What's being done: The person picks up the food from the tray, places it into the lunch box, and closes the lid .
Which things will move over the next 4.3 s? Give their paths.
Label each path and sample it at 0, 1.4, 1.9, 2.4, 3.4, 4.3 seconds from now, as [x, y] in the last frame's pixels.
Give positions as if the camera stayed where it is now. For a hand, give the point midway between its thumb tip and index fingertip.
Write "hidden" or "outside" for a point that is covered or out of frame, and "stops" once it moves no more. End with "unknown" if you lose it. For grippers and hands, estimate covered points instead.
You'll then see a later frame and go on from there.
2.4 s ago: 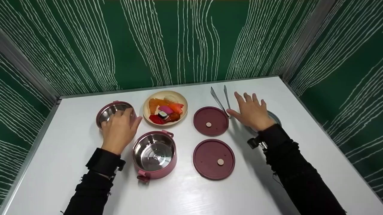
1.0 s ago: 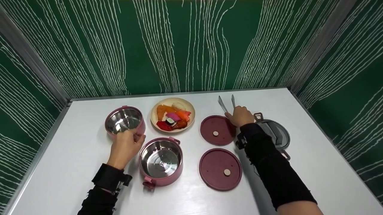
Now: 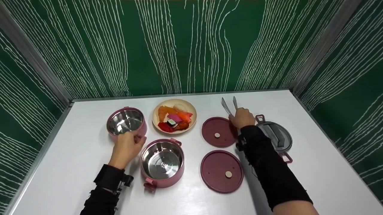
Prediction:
metal tongs: [231, 108] [232, 109] [228, 106] [202, 114] [195, 118] [193, 118]
left hand: [152, 138] [158, 135] [157, 129] [158, 126] [160, 126] [161, 126]
right hand: [242, 115] [245, 112] [237, 111] [213, 117] [206, 120] [206, 121]

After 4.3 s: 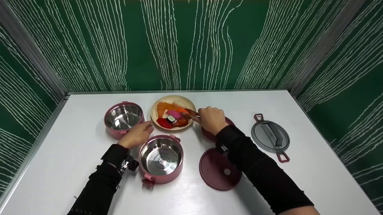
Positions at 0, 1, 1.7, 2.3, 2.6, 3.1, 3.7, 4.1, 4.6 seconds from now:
metal tongs: [193, 115] [196, 113] [195, 115] [192, 119] [191, 123] [187, 134] [184, 140] [180, 144] [177, 148]
orange salmon sushi: [184, 112] [184, 109] [181, 109] [178, 112] [175, 114] [170, 125] [166, 132] [162, 140] [161, 145]
left hand: [160, 122] [161, 125] [156, 130] [154, 137] [152, 141] [151, 145] stops
right hand: [205, 118] [208, 117] [207, 119] [206, 125] [206, 129] [204, 140] [200, 146] [197, 149] [195, 151]

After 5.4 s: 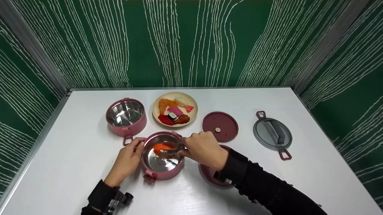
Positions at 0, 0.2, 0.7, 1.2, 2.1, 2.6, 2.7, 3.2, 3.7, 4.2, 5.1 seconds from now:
metal tongs: [174, 150] [174, 150] [175, 150] [180, 137] [200, 105] [195, 104] [194, 104] stops
right hand: [193, 151] [193, 151] [192, 150] [197, 141] [213, 112] [207, 110] [207, 110] stops

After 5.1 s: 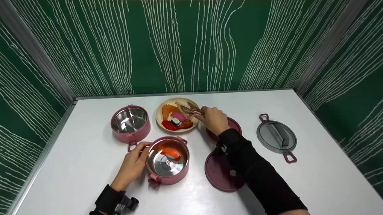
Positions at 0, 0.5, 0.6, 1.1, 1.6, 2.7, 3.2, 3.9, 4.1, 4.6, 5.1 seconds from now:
metal tongs: [194, 110] [193, 110] [192, 110] [193, 114] [193, 120] [184, 154] [181, 160] [177, 158] [175, 158] [175, 158] [176, 155]
pale shrimp sushi with red tail: [184, 106] [181, 105] [180, 105] [179, 107] [176, 113] [166, 152] [166, 160] stops
right hand: [206, 115] [206, 116] [205, 116] [207, 119] [209, 127] [201, 157] [199, 163] [195, 159] [194, 159] stops

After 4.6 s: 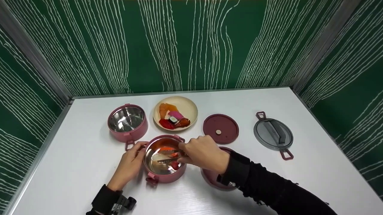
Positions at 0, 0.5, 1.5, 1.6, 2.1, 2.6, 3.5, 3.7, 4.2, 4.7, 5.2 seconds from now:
metal tongs: [172, 156] [173, 153] [181, 139] [182, 137] [187, 128] [193, 121] [189, 116] stops
left hand: [156, 145] [156, 144] [153, 137] [153, 135] [156, 129] [163, 126] [166, 125] [167, 123] stops
right hand: [191, 157] [191, 154] [196, 141] [197, 140] [204, 132] [208, 126] [203, 119] [202, 119] stops

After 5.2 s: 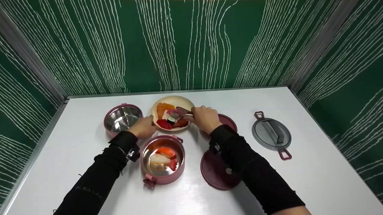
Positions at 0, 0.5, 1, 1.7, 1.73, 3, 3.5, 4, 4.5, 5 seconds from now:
metal tongs: [185, 114] [186, 114] [186, 114] [188, 111] [188, 111] [191, 118] [187, 133] [182, 154] [179, 163] [174, 165]
magenta-topped sushi: [174, 113] [175, 113] [177, 112] [179, 109] [179, 109] [175, 114] [169, 129] [163, 154] [160, 165] [158, 169]
left hand: [164, 120] [164, 121] [163, 119] [165, 122] [165, 122] [163, 123] [161, 132] [158, 139] stops
right hand: [198, 117] [199, 117] [199, 117] [202, 115] [202, 115] [206, 124] [203, 137] [199, 157] [193, 165] [191, 165]

